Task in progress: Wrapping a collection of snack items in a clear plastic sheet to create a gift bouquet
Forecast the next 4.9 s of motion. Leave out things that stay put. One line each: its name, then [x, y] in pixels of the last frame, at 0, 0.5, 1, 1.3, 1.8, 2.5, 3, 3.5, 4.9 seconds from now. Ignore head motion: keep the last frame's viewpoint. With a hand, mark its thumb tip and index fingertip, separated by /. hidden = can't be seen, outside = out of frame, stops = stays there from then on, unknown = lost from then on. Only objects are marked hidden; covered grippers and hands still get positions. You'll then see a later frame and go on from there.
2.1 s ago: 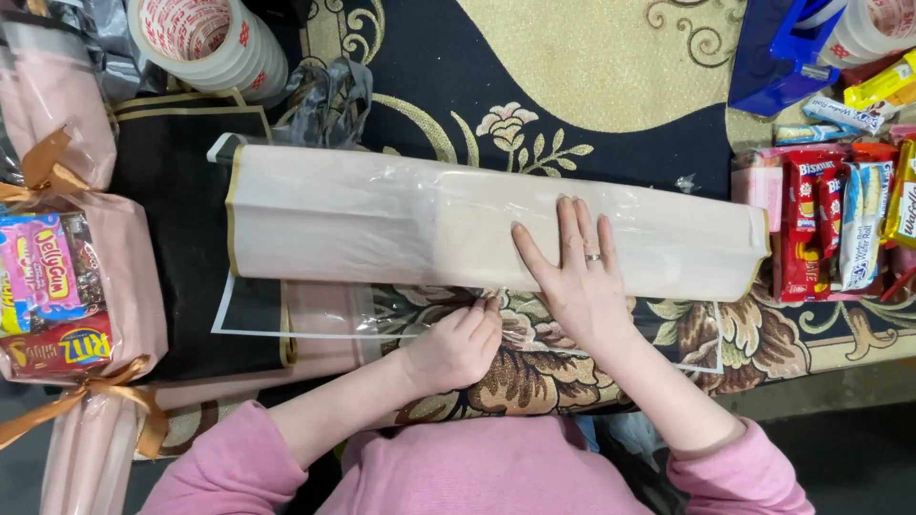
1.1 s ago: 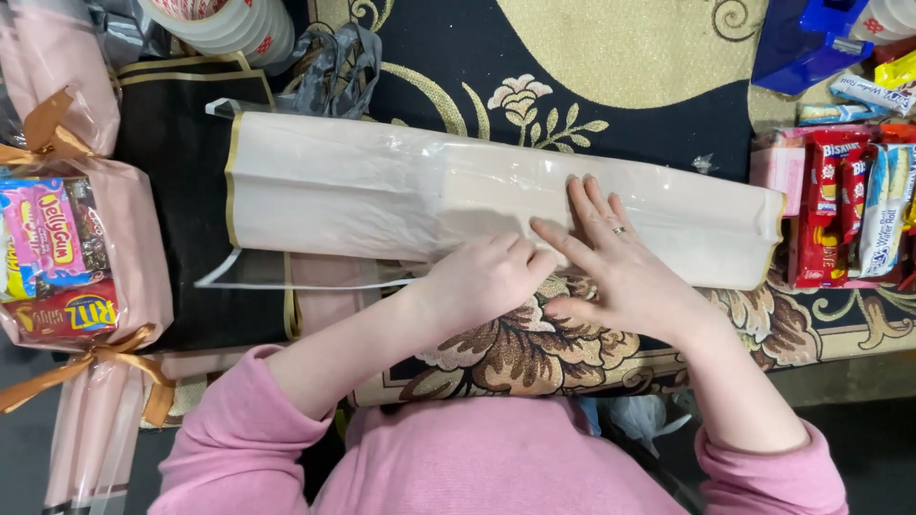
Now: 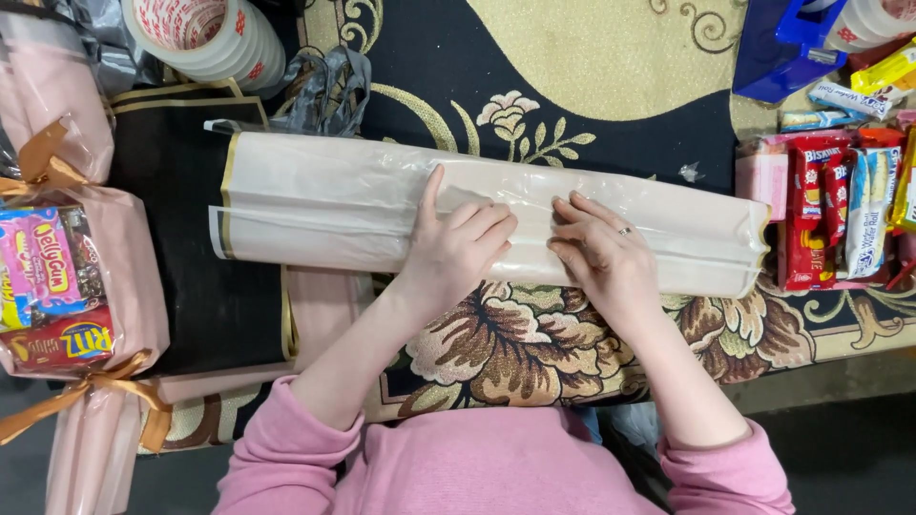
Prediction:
clear plastic sheet with white border: [490, 219] [491, 221] [489, 198] [483, 198] [485, 205] [499, 220] [502, 224] [483, 219] [484, 212]
left hand: [514, 241]/[516, 221] [513, 239]/[513, 226] [507, 238]/[513, 227] [506, 238]/[513, 227] [505, 237]/[510, 224] [507, 236]/[509, 219] [510, 233]/[513, 192] [509, 235]/[505, 190] [513, 200]/[507, 154]
right hand: [545, 248]/[553, 226] [599, 199]/[597, 187] [829, 34]/[814, 32] [630, 125]/[624, 89] [670, 165]/[656, 148] [579, 220]/[571, 189] [546, 224]/[538, 198] [776, 197]/[746, 172] [765, 188]/[745, 188]

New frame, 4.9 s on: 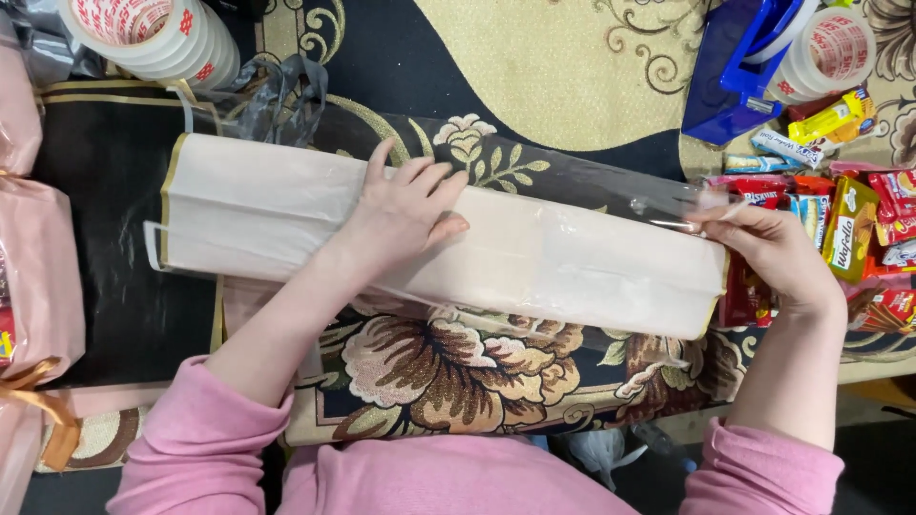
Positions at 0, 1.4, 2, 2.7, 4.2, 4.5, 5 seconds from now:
clear plastic sheet with white border: [437, 232] [430, 245] [431, 240] [431, 242] [433, 247] [429, 243] [438, 251]
left hand: [464, 222]/[460, 176] [456, 325]/[527, 224] [448, 309]/[523, 224] [439, 360]/[446, 344] [455, 273]/[446, 257] [453, 268]/[454, 247] [446, 263]/[449, 248]
right hand: [706, 227]/[689, 226] [705, 230]/[691, 227] [713, 226]/[698, 223] [523, 157]/[519, 124] [490, 272]/[511, 228] [612, 243]/[646, 212] [688, 326]/[695, 302]

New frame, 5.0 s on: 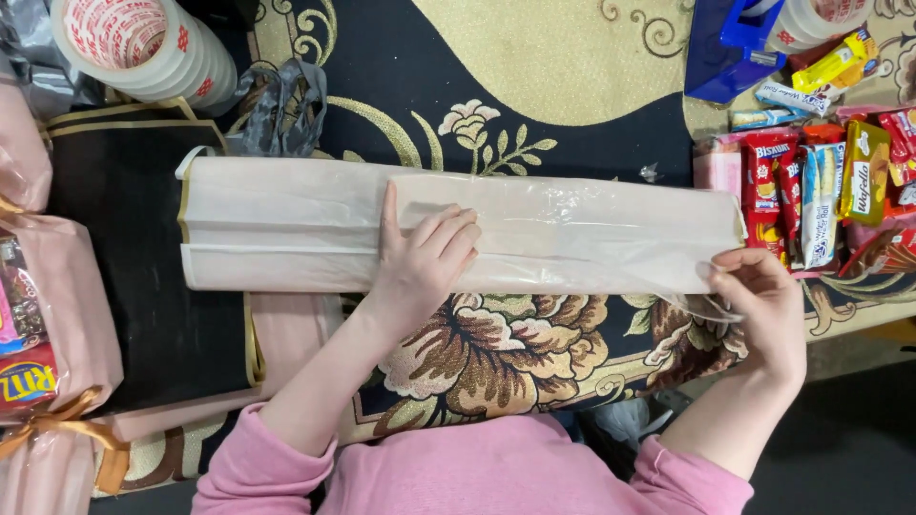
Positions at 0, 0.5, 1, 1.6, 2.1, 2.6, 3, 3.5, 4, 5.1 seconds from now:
clear plastic sheet with white border: [462, 236] [477, 230] stops
strip of clear tape: hidden hidden hidden hidden [759, 88] [750, 88] [747, 88] [748, 86] [787, 103] [512, 220]
left hand: [475, 246]/[477, 231] [481, 234]/[481, 220] [490, 227]/[493, 211] [488, 230]/[493, 212] [487, 227]/[491, 214] [491, 228]/[494, 212] [493, 227]/[494, 213] [491, 228]/[496, 214] [490, 229]/[494, 214] [462, 246]/[487, 203]
right hand: [718, 283]/[724, 258] [729, 207]/[743, 197] [818, 52]/[822, 75] [815, 38]/[816, 56] [748, 123]/[747, 132] [742, 119]/[744, 132] [734, 118]/[738, 126] [729, 117]/[733, 124] [803, 95]/[811, 106] [517, 224]/[521, 232]

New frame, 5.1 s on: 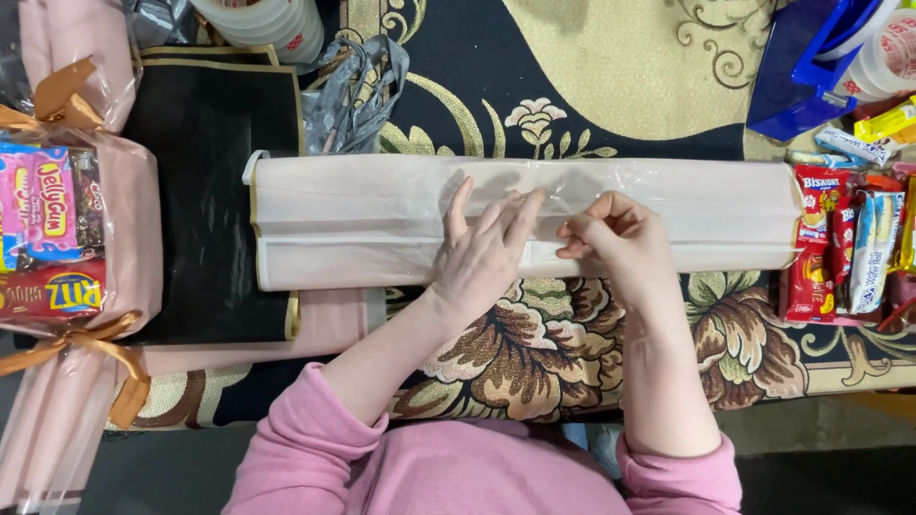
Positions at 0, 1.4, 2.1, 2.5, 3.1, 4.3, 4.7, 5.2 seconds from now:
strip of clear tape: [564, 215] [550, 220] [555, 234] [549, 237] hidden hidden hidden hidden
left hand: [506, 236]/[541, 195] [514, 231]/[543, 190] [515, 232]/[544, 189] [519, 229]/[547, 189] [516, 231]/[546, 191] [267, 224]/[263, 243] [290, 224]/[266, 199] [555, 257]/[534, 183]
right hand: [568, 219]/[570, 228] [555, 223]/[557, 228] [563, 250]/[572, 236] [550, 258]/[555, 256] [540, 268]/[561, 197] [787, 239]/[789, 253] [771, 225]/[776, 247] [801, 221]/[814, 229]

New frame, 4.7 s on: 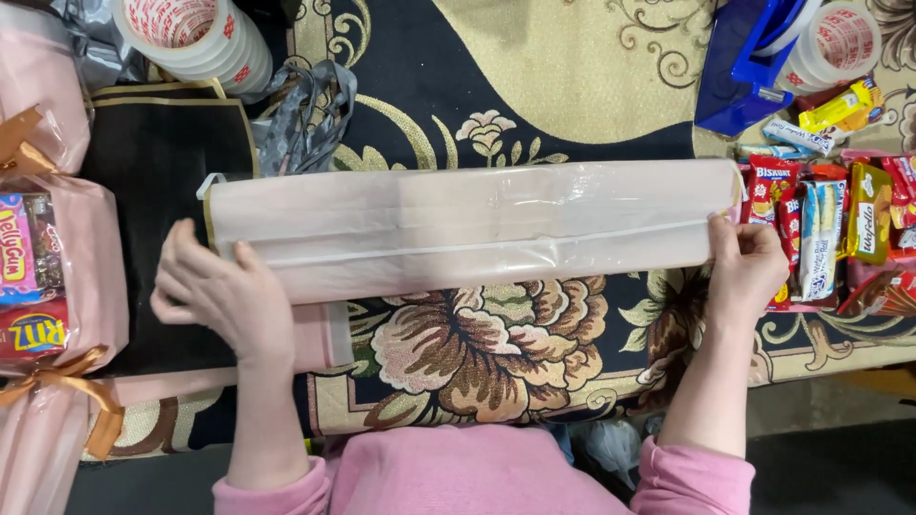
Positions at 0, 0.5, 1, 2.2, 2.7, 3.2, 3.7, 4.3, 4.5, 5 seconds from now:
strip of clear tape: hidden hidden hidden hidden hidden [766, 104] [768, 107] [570, 188] [567, 189] hidden
left hand: [241, 248]/[212, 227] [503, 263]/[474, 193] [508, 270]/[478, 194] stops
right hand: [719, 216]/[725, 237] [742, 212]/[754, 219] [487, 265]/[494, 200] [792, 78]/[783, 90] [794, 82]/[804, 98] [756, 111]/[753, 121] [763, 124]/[761, 131] [555, 202]/[560, 212] [549, 201]/[559, 208] [593, 169]/[587, 158]

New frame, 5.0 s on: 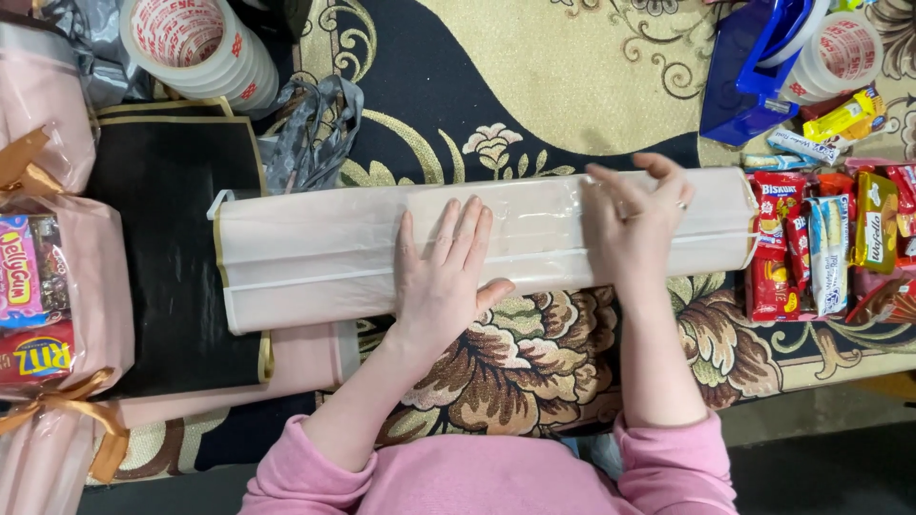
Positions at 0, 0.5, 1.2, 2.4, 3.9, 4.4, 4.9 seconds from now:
strip of clear tape: hidden hidden [772, 117] [470, 238] hidden hidden hidden
strip of clear tape: hidden hidden hidden hidden hidden [784, 109] [767, 117]
left hand: [516, 286]/[490, 214] [517, 282]/[488, 212] [516, 281]/[488, 211] [412, 257]/[415, 233] [492, 279]/[481, 218] stops
right hand: [604, 182]/[598, 172] [787, 92]/[784, 94] [763, 124]/[760, 135] [449, 260]/[458, 267] [799, 99]/[789, 107] [774, 119]/[774, 123] [763, 125]/[765, 130]

